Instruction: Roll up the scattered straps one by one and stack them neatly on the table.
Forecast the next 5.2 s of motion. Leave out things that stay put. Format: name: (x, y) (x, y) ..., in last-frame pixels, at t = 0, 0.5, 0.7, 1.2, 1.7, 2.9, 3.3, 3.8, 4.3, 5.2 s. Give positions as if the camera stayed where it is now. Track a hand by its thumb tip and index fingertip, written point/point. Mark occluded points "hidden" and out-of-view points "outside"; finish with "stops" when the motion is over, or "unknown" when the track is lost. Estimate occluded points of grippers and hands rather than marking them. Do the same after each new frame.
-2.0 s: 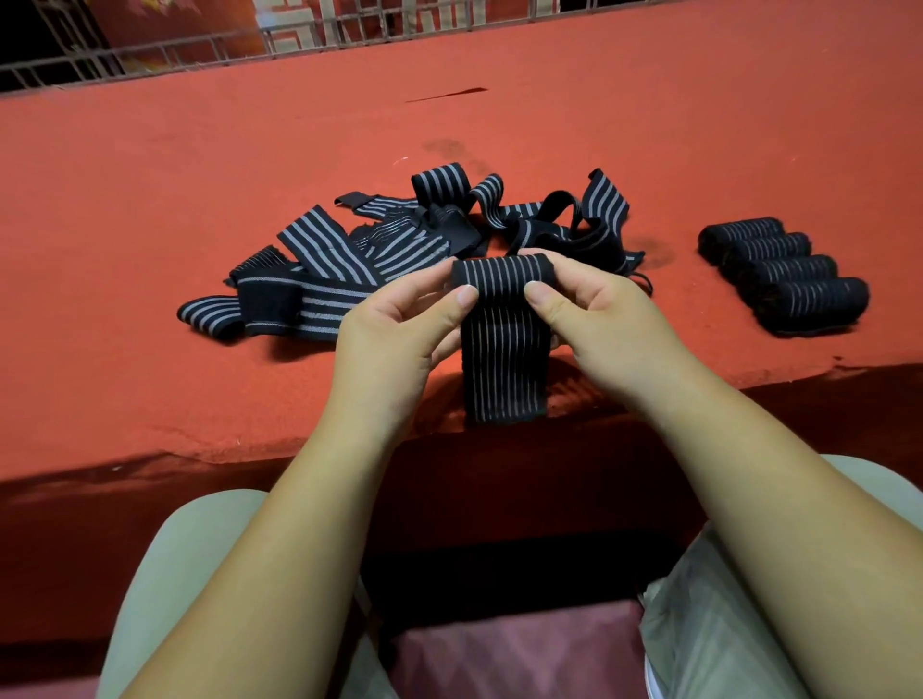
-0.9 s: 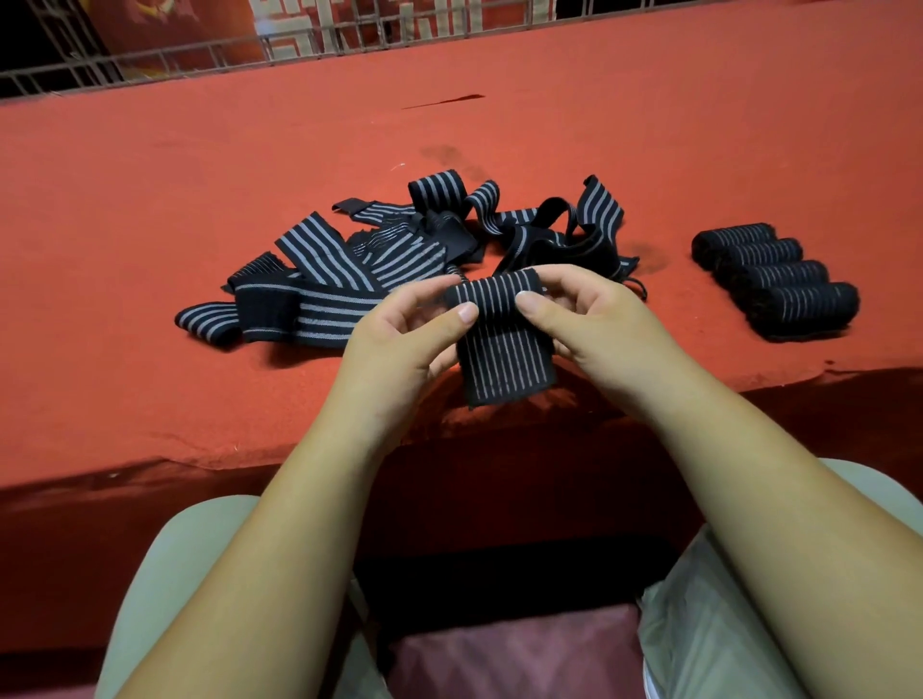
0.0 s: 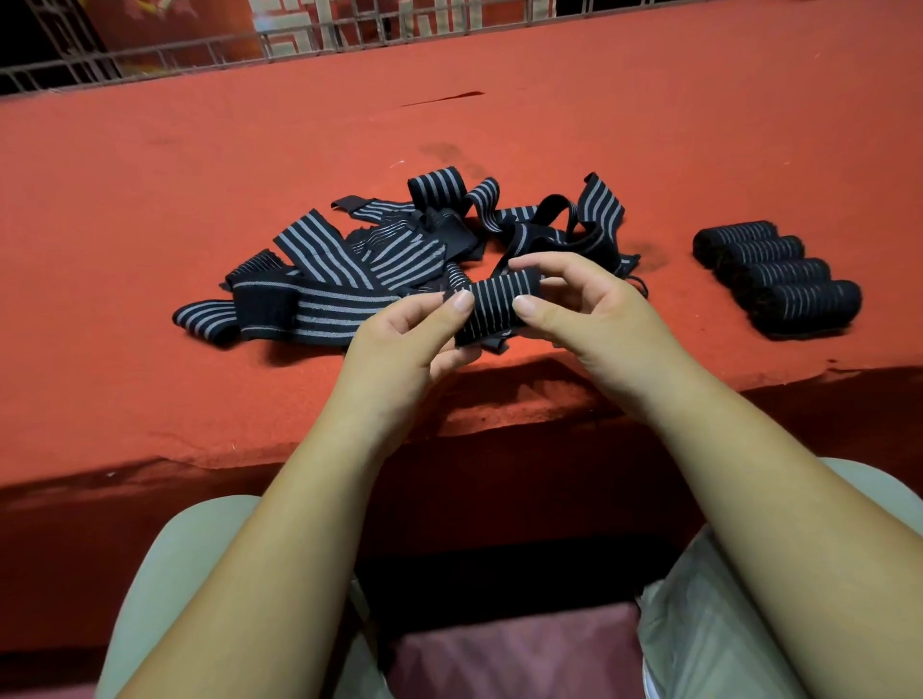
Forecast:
black strap with thin white stripes: (496, 304) (509, 296) (533, 298) (624, 267) (708, 225) (722, 230) (755, 227) stops
black strap with thin white stripes: hidden hidden hidden hidden hidden hidden hidden (437, 282) (430, 292) (417, 293)
black strap with wide grey stripes: (300, 313) (300, 313) (300, 313) (300, 313) (300, 313) (300, 313) (300, 313) (295, 311) (278, 315) (252, 312)
left hand: (462, 304)/(478, 309) (481, 306)/(480, 290) (516, 309)/(493, 273) (644, 277)/(630, 245) (727, 225)/(711, 217) (672, 228)/(678, 237) (469, 274)/(485, 274) (424, 320)/(414, 298) (364, 285)/(374, 296) (326, 281)/(289, 261)
right hand: (524, 304)/(515, 271) (546, 298)/(534, 276) (575, 289)/(552, 268) (703, 236)/(694, 200) (810, 216)/(793, 183) (794, 218)/(789, 178) (601, 244)/(564, 227) (466, 297)/(440, 288) (427, 312)/(433, 313) (438, 313)/(421, 304)

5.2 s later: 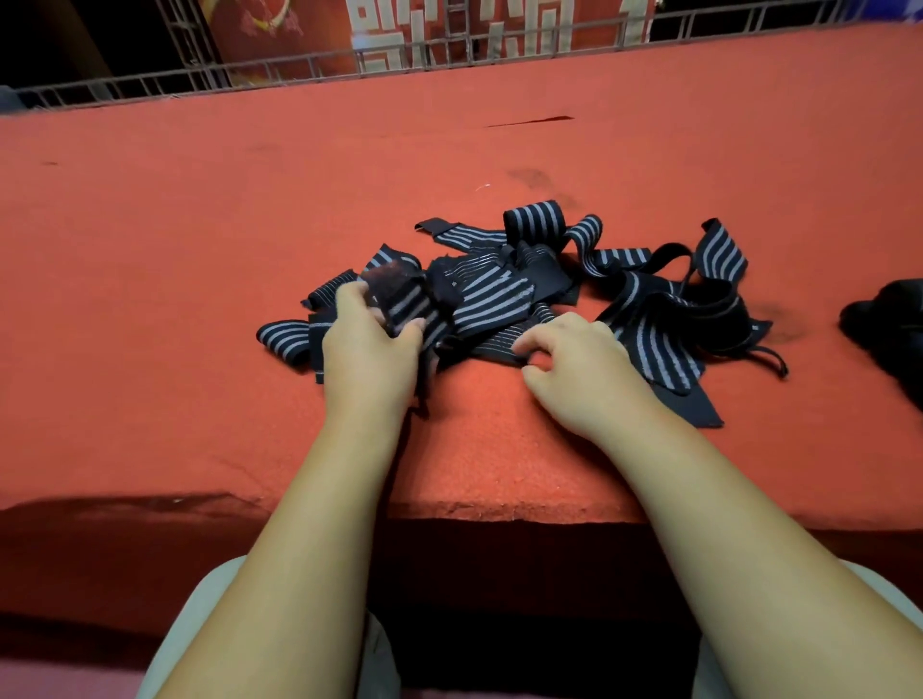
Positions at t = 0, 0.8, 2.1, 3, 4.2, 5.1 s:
black strap with thin white stripes: (508, 340) (532, 281) (633, 321) (599, 324) (640, 362) (715, 386)
black strap with wide grey stripes: (329, 334) (332, 341) (369, 327) (381, 327) (403, 324) (423, 331)
left hand: (413, 318)/(378, 294) (417, 339)/(443, 313) (454, 354)/(461, 333) (518, 314)/(499, 309) (546, 335)/(526, 312) (610, 341)/(606, 319)
right hand: (529, 365)/(509, 352) (602, 276)/(579, 241) (782, 267)/(786, 294) (642, 321)/(662, 283) (674, 344)/(680, 345) (777, 362)/(780, 372)

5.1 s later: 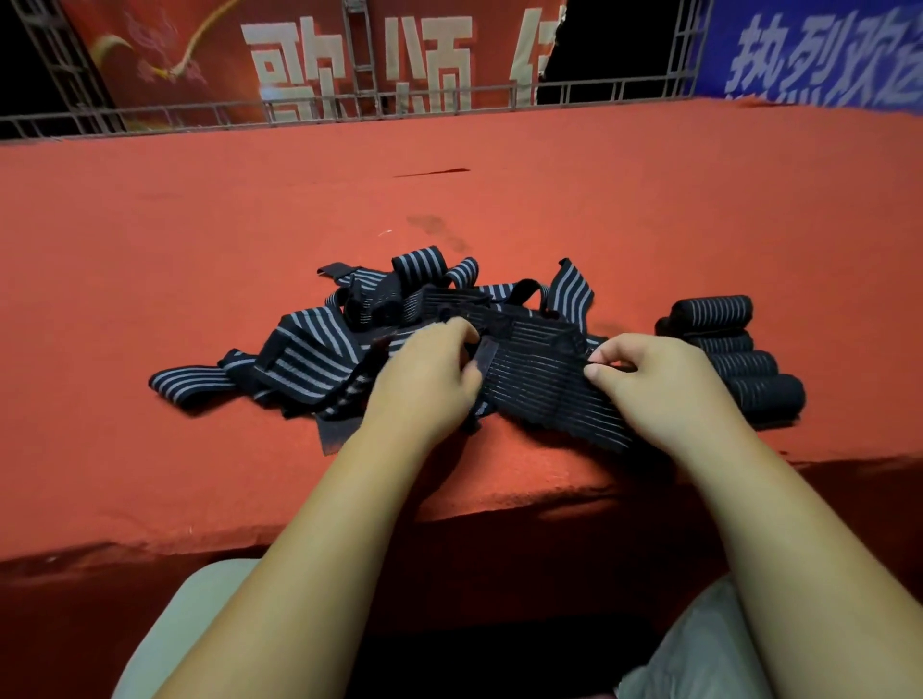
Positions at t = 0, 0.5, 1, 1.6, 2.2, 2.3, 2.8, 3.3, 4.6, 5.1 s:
black strap with thin white stripes: (551, 389) (564, 405) (481, 390) (436, 422) (513, 383) (521, 388) (497, 386) (424, 435) (405, 411) (429, 442)
left hand: (472, 360)/(469, 342) (486, 374)/(494, 374) (419, 328)/(428, 317) (362, 364)/(378, 359) (311, 292)/(331, 287) (308, 259)/(326, 257) (264, 93)/(307, 138) (266, 61)/(379, 94) (314, 186)/(368, 191) (360, 258)/(383, 274)
right hand: (590, 366)/(592, 373) (588, 399)/(593, 403) (519, 370)/(514, 358) (490, 343)/(501, 350) (572, 163)/(563, 192) (569, 130)/(555, 158) (527, 52)/(488, 89) (463, 100)/(437, 163) (443, 272)/(440, 340) (441, 333)/(482, 398)

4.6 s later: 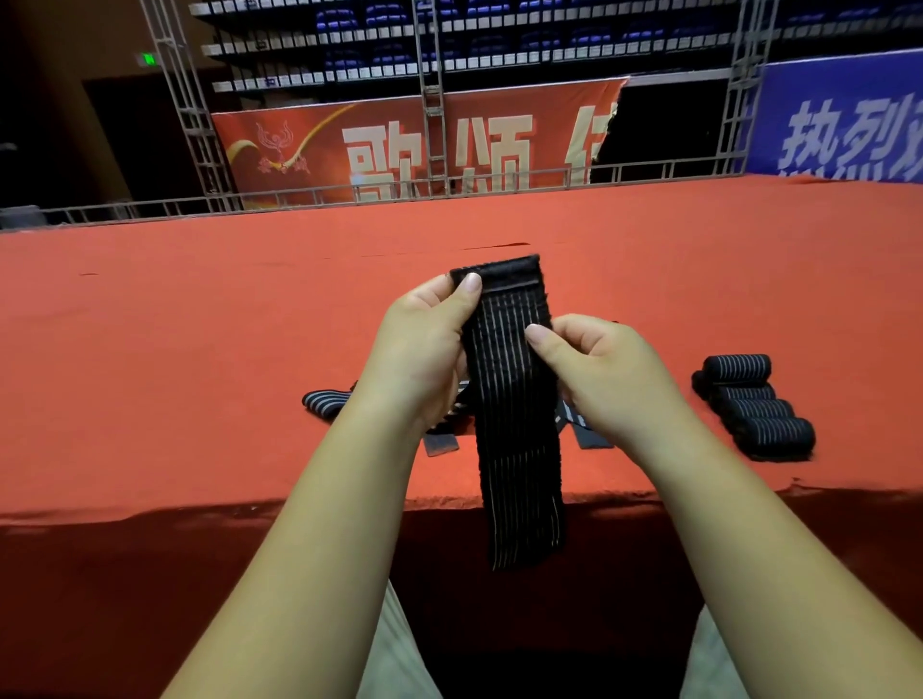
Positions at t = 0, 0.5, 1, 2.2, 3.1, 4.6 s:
black strap with thin white stripes: (513, 404) (518, 434) (517, 440) stops
left hand: (476, 287)/(500, 288) (482, 320)/(493, 330) (493, 373)/(501, 370) (502, 393)/(503, 375) (510, 385)/(508, 377) (504, 390)/(507, 382)
right hand: (538, 330)/(535, 366) (528, 366)/(553, 406) (533, 380)/(527, 385) (531, 390)/(528, 382) (540, 387)/(531, 385) (539, 393)/(534, 381)

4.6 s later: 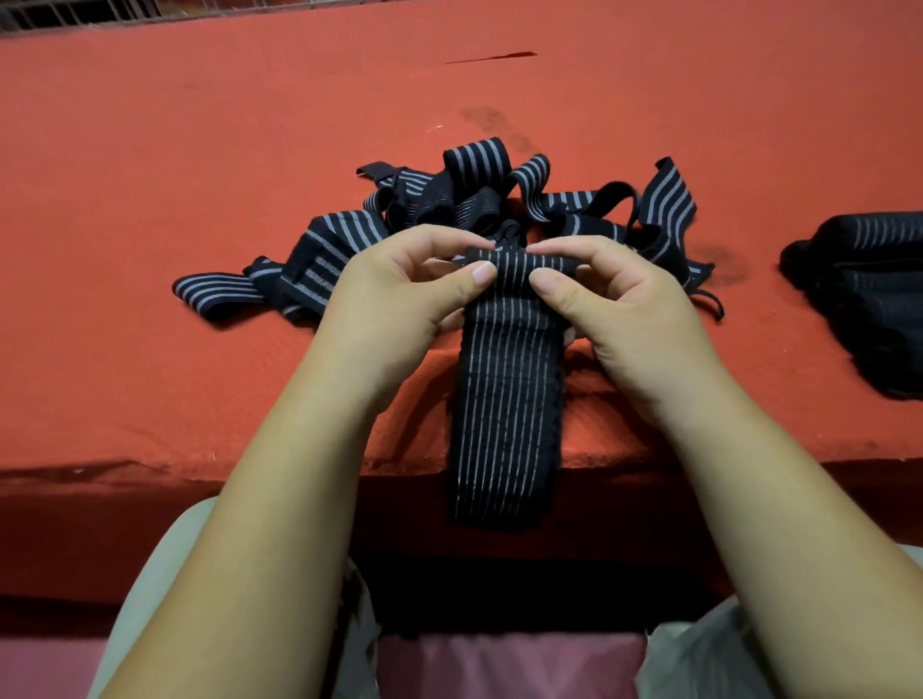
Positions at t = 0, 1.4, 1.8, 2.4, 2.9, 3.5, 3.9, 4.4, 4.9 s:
black strap with thin white stripes: (508, 368) (531, 390) (531, 371) (531, 355) (529, 365) (535, 356) (532, 355) (536, 362) (536, 354)
left hand: (479, 278)/(486, 262) (500, 430)/(465, 431) (499, 320)/(474, 318) (504, 270)/(519, 241) (505, 266)/(505, 252) (506, 276)/(501, 244) (500, 281)/(505, 243) (507, 272)/(501, 260) (498, 274)/(498, 255)
right hand: (543, 282)/(535, 259) (564, 284)/(561, 273) (567, 273)/(563, 250) (573, 261)/(562, 237) (569, 268)/(566, 244) (568, 279)/(564, 238) (588, 252)/(568, 248) (574, 282)/(560, 252) (579, 277)/(569, 245)

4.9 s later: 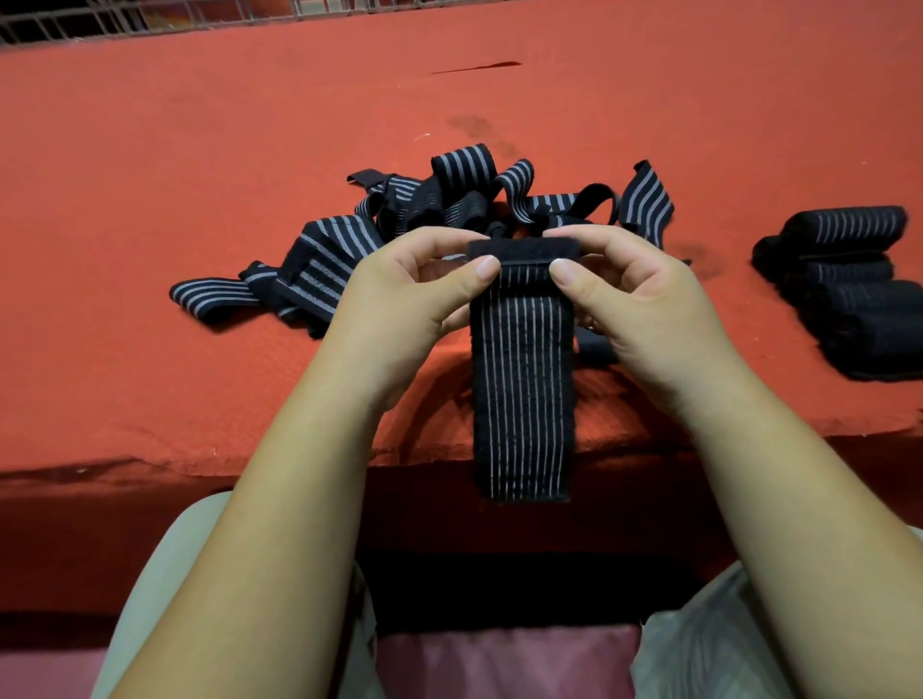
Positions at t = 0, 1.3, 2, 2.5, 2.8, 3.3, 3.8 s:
black strap with thin white stripes: (522, 346) (527, 331) (540, 325) (527, 318) (537, 311) (536, 294) (542, 288)
left hand: (484, 271)/(484, 254) (495, 280)/(495, 257) (500, 281)/(521, 256) (494, 276)/(499, 249) (509, 270)/(506, 266) (506, 268)/(515, 274) (506, 274)/(510, 254)
right hand: (559, 272)/(550, 243) (564, 282)/(560, 237) (578, 283)/(559, 245) (560, 293)/(558, 236) (571, 276)/(563, 240) (576, 276)/(565, 248) (582, 268)/(566, 234)

